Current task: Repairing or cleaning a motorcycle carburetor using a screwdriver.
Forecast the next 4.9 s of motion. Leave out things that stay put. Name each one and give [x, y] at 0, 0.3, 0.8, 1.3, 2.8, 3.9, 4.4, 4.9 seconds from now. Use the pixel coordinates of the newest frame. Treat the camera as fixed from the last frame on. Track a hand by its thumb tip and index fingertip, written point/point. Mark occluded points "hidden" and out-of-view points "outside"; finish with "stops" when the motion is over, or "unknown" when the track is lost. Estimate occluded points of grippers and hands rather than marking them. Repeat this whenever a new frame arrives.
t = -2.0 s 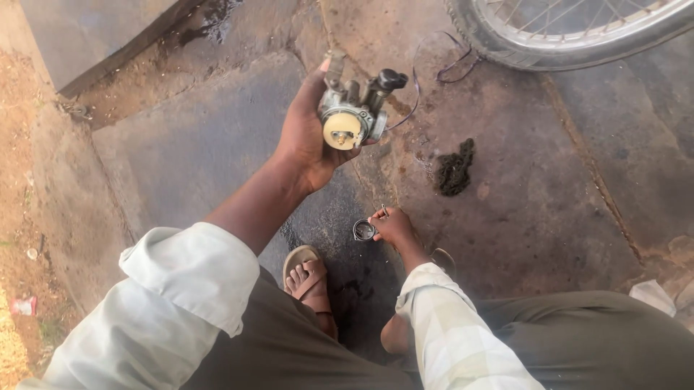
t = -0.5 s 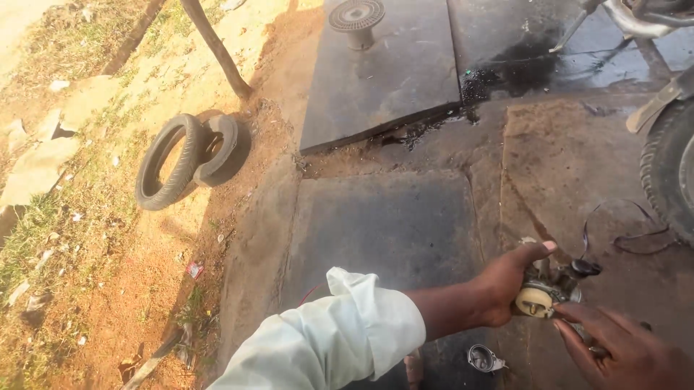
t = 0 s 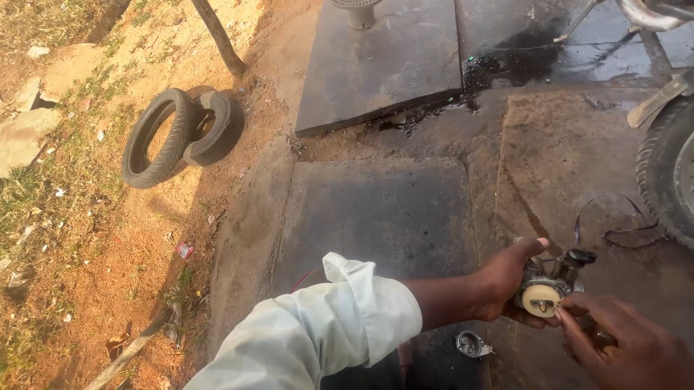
metal carburetor body: [550, 284] [558, 274] [554, 281] [556, 271] [550, 256] [517, 214] stops
cream plastic carburetor float: [540, 300] [555, 291] [553, 300] [555, 290] [552, 273] [525, 232] [521, 231] [518, 237]
green-handled screwdriver: [596, 334] [625, 329] [658, 345] [655, 330] outside [520, 297] [512, 290] [511, 288]
left hand: [543, 241]/[547, 262] [532, 235]/[550, 263] [542, 240]/[570, 273] [538, 234]/[573, 274] [536, 217]/[547, 251] [523, 204]/[515, 206] [525, 206]/[512, 205] [527, 211]/[516, 207]
right hand: [568, 328]/[570, 307] [585, 310]/[588, 289] [584, 320]/[590, 296] [586, 307]/[600, 302] [516, 346]/[527, 347] [565, 231]/[533, 237] [534, 236]/[521, 235] [531, 236]/[523, 239]

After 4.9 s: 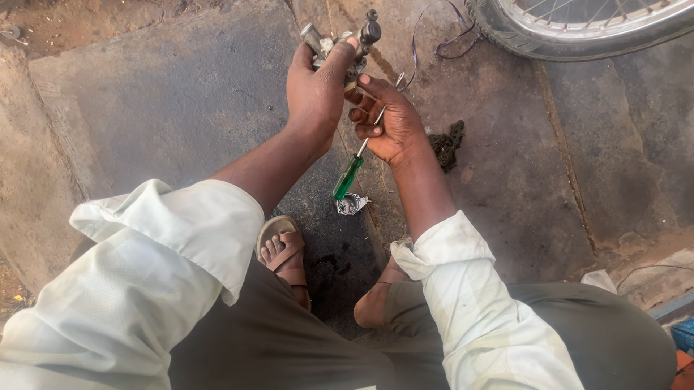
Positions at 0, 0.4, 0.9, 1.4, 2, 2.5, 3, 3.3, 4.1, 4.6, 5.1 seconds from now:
metal carburetor body: [345, 54] [347, 54] [341, 55] [337, 62] [362, 89] [371, 105] [375, 102] [381, 99] [356, 71] [345, 57] [353, 82]
cream plastic carburetor float: [351, 85] [350, 86] [348, 99] [362, 139] [398, 157] [403, 157] [405, 161] stops
green-handled screwdriver: [364, 145] [367, 145] [367, 148] [379, 173] [410, 191] [412, 196] [413, 206] [432, 183] [445, 156] [470, 158] [459, 157]
small metal cable bracket: hidden hidden hidden hidden hidden hidden hidden hidden [324, 81] [324, 77] [319, 95]
left hand: [348, 47]/[338, 45] [348, 48]/[344, 48] [341, 44]/[335, 39] [315, 34]/[334, 49] [341, 54]/[355, 72] [357, 55]/[380, 98] [356, 59]/[391, 108] [367, 67]/[389, 93] [300, 2]/[370, 49] [325, 55]/outside [328, 8]/[363, 46]
right hand: [365, 77]/[360, 83] [367, 77]/[357, 85] [370, 91]/[351, 82] [380, 135]/[364, 126] [396, 159]/[394, 153] [400, 158]/[402, 156] [405, 156]/[411, 157] [409, 138]/[412, 144] [461, 176]/[448, 158] [492, 197]/[496, 160] [485, 194]/[489, 155]

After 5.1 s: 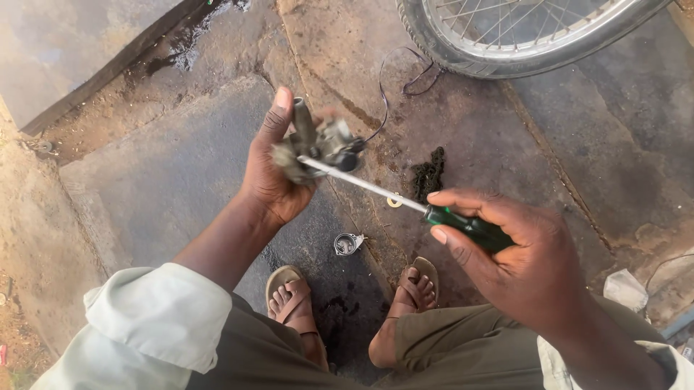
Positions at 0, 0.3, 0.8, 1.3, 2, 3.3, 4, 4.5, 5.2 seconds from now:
metal carburetor body: [317, 147] [317, 160] [307, 139] [304, 139] [304, 140] [326, 144] [316, 147] [334, 168] [354, 195]
green-handled screwdriver: [412, 205] [417, 204] [400, 254] [396, 256] [379, 268] [431, 233] [433, 181] [472, 189] [526, 232]
small metal cable bracket: [288, 163] [292, 183] [291, 167] [291, 166] [289, 172] [322, 162] [317, 150] [342, 159] [353, 186]
left hand: [282, 95]/[323, 114] [251, 97]/[331, 124] [273, 102]/[304, 89] [266, 116]/[292, 89] [265, 116]/[295, 82] [287, 105]/[305, 115] [278, 110]/[316, 124] [306, 132]/[334, 153] [318, 162]/[355, 173]
right hand: [440, 236]/[438, 200] [446, 235]/[445, 196] [430, 290]/[423, 258] [427, 287]/[420, 258] [407, 291]/[378, 289] [484, 246]/[502, 231] [506, 197]/[533, 167] [552, 192]/[547, 170] [577, 206]/[578, 191]

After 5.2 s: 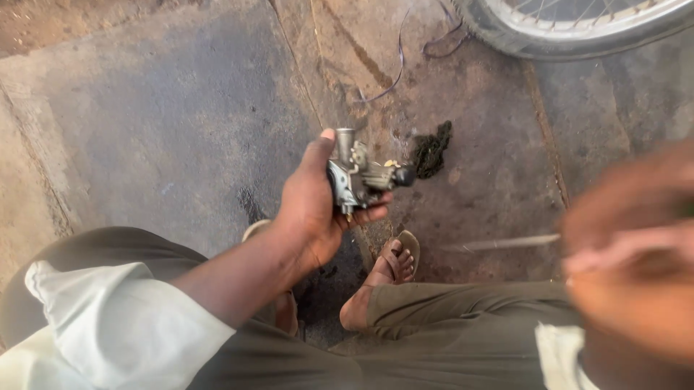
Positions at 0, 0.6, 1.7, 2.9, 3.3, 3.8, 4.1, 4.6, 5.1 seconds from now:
metal carburetor body: [358, 178] [373, 196] [379, 198] [379, 199] [387, 213] [394, 231] [402, 242] [403, 234] [394, 217]
green-handled screwdriver: [531, 241] [422, 262] [433, 254] [427, 265] [482, 232] [472, 217] [470, 212] [479, 207] [418, 267]
small metal cable bracket: [359, 168] [383, 188] [390, 195] [392, 196] [392, 211] [395, 231] [396, 237] [401, 234] hidden
left hand: [323, 135]/[361, 152] [344, 147]/[378, 172] [356, 152]/[386, 182] [356, 156]/[388, 185] [359, 160]/[394, 191] [379, 172]/[404, 211] [388, 180]/[412, 218] [388, 174]/[409, 221] [403, 198]/[406, 239]
right hand: [592, 224]/[596, 208] [378, 230]/[380, 208] [378, 233]/[393, 212] [381, 238]/[385, 219] [442, 239]/[447, 212] [412, 226]/[412, 209] [422, 223]/[410, 222] [431, 221]/[419, 220] [363, 276]/[361, 267]

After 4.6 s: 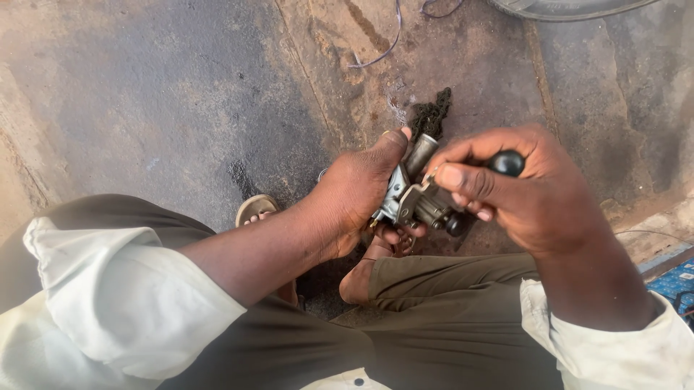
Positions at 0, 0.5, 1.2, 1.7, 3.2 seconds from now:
metal carburetor body: [414, 197] [403, 180] [390, 159] [384, 135] [295, 10]
green-handled screwdriver: [502, 166] [438, 230] [430, 214] [461, 224] [432, 207]
small metal cable bracket: [414, 196] hidden hidden [408, 176] [384, 169]
left hand: [401, 132]/[420, 183] [414, 159]/[413, 204] [379, 130]/[398, 168] [348, 76]/[379, 109] outside
right hand: [450, 181]/[433, 181] [379, 239]/[374, 230] [377, 207]/[377, 205] [395, 208]/[418, 194] [387, 168]/[392, 182]

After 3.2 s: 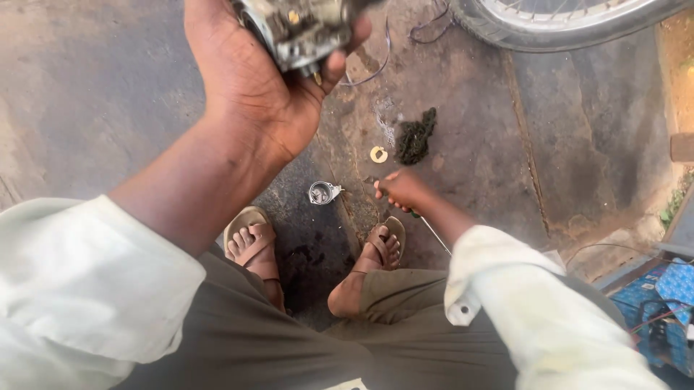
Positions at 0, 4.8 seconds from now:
metal carburetor body: [304, 27] [329, 61]
green-handled screwdriver: [419, 217] [415, 142]
left hand: outside [285, 25]/[322, 38]

